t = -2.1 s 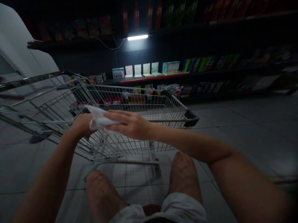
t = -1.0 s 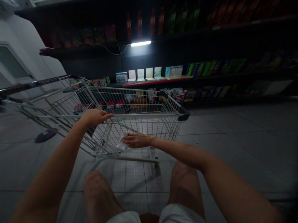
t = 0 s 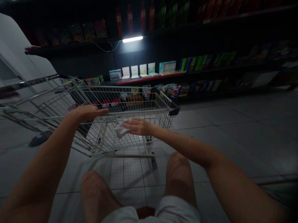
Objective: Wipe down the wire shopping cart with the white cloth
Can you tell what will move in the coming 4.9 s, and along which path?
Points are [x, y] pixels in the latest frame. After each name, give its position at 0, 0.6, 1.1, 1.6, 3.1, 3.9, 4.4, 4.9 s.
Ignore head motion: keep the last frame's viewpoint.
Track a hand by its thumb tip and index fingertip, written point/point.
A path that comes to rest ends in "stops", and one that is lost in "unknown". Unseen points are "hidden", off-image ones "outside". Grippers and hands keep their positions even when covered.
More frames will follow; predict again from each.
white cloth: [122, 129] [123, 107] [142, 107] [140, 109] [146, 128] [147, 132] [152, 132] [154, 124]
left hand: [110, 110]/[102, 117] [122, 93]/[126, 95] [98, 108]/[92, 115] [95, 110]/[91, 116] [139, 109]/[128, 115] stops
right hand: [130, 132]/[125, 130] [128, 120]/[123, 118] [144, 116]/[140, 109] [143, 114]/[140, 110] [148, 132]/[144, 128] [147, 134]/[145, 133] [153, 132]/[150, 131] [155, 129]/[151, 126]

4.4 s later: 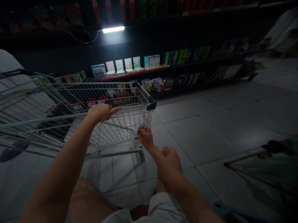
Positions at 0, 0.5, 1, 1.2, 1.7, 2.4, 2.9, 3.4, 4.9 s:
wire shopping cart: [85, 115] [85, 115] [86, 114] [87, 114] [82, 118] [81, 119] [81, 118] [77, 119] [64, 133]
white cloth: [139, 130] [140, 122] [154, 115] [156, 113] [150, 121] [136, 139] [152, 131] hidden [133, 128]
left hand: [120, 109]/[110, 116] [120, 109]/[110, 116] [120, 109]/[109, 116] [120, 110]/[109, 116] [117, 112]/[106, 118] [114, 114]/[104, 120] [115, 113]/[105, 118] [112, 115]/[102, 120] [93, 132]/[84, 136]
right hand: [140, 130]/[137, 129] [141, 127]/[137, 124] [155, 118]/[155, 113] [154, 120]/[154, 113] [148, 129]/[149, 121] [141, 142]/[136, 138] [150, 137]/[148, 134] unknown

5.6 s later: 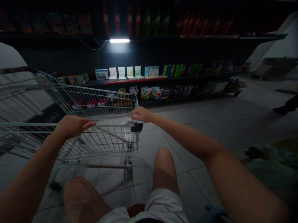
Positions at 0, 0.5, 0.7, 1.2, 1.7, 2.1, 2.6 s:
wire shopping cart: [78, 123] [78, 119] [80, 118] [86, 112] [91, 110] [93, 110] [96, 114]
white cloth: [131, 121] [99, 135] [107, 123] [114, 112] [126, 103] [118, 108] [118, 113]
right hand: [131, 118]/[132, 121] [104, 147]/[105, 137] [112, 122]/[113, 124] [118, 116]/[117, 113] [131, 104]/[131, 103] [125, 110]/[124, 109] [123, 119]/[120, 116]

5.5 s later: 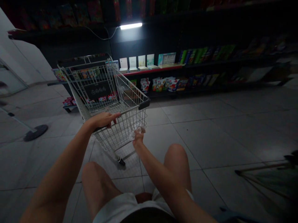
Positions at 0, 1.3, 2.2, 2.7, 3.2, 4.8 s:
wire shopping cart: [106, 105] [107, 106] [103, 108] [102, 107] [102, 109] [96, 111]
white cloth: hidden [151, 120] [141, 132] [142, 130] [150, 121] [128, 116]
left hand: [121, 113]/[116, 125] [118, 119]/[114, 128] [135, 116]/[128, 122] [135, 115]/[128, 121] [130, 111]/[128, 120] [117, 128]/[111, 130]

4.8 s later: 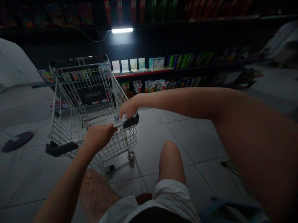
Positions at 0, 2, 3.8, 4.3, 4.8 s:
wire shopping cart: [94, 113] [86, 120] [78, 123] [81, 122] [86, 120]
white cloth: [125, 118] hidden hidden hidden [106, 140]
left hand: [116, 130]/[110, 132] [80, 157]/[64, 159] [62, 144]/[52, 133] [64, 143]/[55, 134] [63, 144]/[56, 136]

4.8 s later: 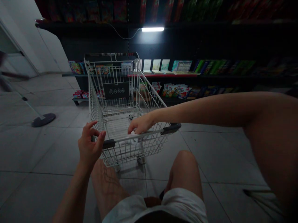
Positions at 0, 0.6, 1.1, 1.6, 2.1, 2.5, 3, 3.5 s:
wire shopping cart: [123, 113] [126, 111] [126, 111] [123, 110] [125, 111] [134, 108] [141, 104] [140, 102]
white cloth: [136, 136] [133, 140] [154, 122] [141, 126] [146, 114] [162, 103] [148, 132] [139, 133]
right hand: [135, 138]/[132, 141] [130, 138]/[132, 141] [156, 123]/[155, 122] [143, 130]/[146, 129] [150, 118]/[151, 117] [163, 109]/[161, 107] [148, 136]/[146, 132] [141, 134]/[138, 131]

